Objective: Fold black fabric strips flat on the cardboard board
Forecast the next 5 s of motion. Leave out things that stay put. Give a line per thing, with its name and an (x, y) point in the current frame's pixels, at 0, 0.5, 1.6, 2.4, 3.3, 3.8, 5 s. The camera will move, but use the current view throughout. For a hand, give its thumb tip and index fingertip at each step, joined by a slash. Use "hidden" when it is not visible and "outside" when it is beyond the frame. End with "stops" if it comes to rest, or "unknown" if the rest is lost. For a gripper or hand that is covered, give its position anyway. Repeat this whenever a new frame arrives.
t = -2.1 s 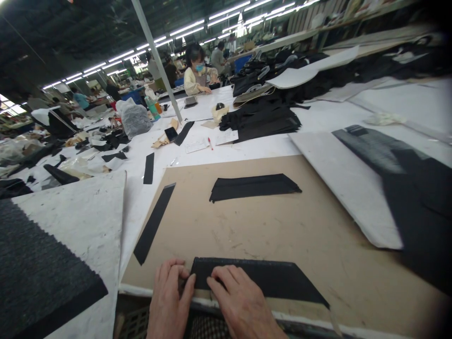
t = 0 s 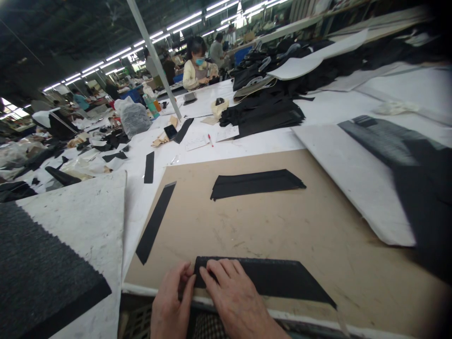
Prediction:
black fabric strip with angled ends: (258, 280) (259, 280) (259, 278) (258, 278) (255, 279) (244, 278) (250, 276)
left hand: (191, 278)/(188, 265) (184, 300)/(198, 281) (196, 304)/(195, 282) (203, 288)/(201, 264) (195, 276)/(194, 254) (237, 272)/(246, 264) (247, 278)/(258, 265)
right hand: (208, 288)/(201, 269) (210, 291)/(201, 270) (205, 294)/(202, 269) (210, 291)/(205, 275) (238, 271)/(233, 256) (248, 285)/(250, 269) (289, 282)/(277, 271)

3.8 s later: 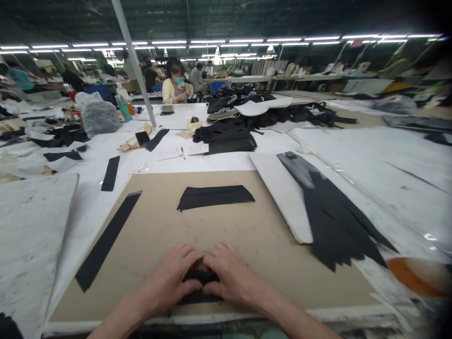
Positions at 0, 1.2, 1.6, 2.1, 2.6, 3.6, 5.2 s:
left hand: (195, 280)/(204, 271) (203, 284)/(214, 271) (223, 283)/(230, 268) (222, 284)/(228, 269) (213, 283)/(218, 268) (169, 281)/(178, 274) (150, 289)/(162, 275)
right hand: (204, 292)/(207, 276) (237, 283)/(229, 273) (243, 280)/(234, 272) (257, 278)/(250, 275) (239, 288)/(224, 267) (194, 284)/(183, 269) (171, 286)/(161, 270)

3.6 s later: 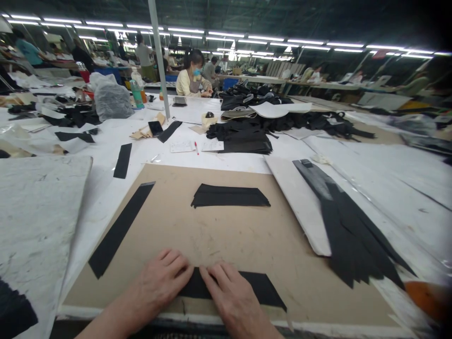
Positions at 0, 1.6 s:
left hand: (185, 278)/(194, 272) (164, 283)/(177, 270)
right hand: (210, 284)/(200, 268) (187, 283)/(177, 266)

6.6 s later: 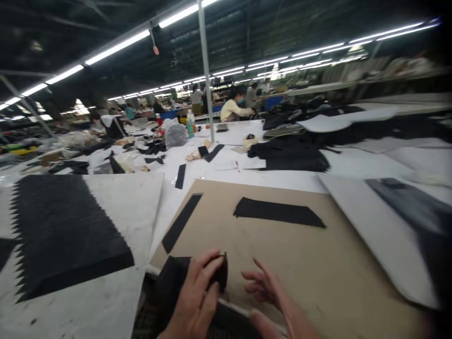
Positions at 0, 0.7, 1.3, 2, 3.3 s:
black fabric strip with angled ends: (185, 276) (277, 298) (286, 297) (274, 294) (258, 274)
left hand: (211, 285)/(219, 261) (264, 302)/(269, 275) (256, 299)/(265, 288) (229, 293)/(239, 266) (178, 220)/(179, 224)
right hand: (260, 305)/(261, 262) (321, 318)/(317, 284) (332, 335)/(305, 305) (255, 313)/(246, 297) (241, 259)/(230, 260)

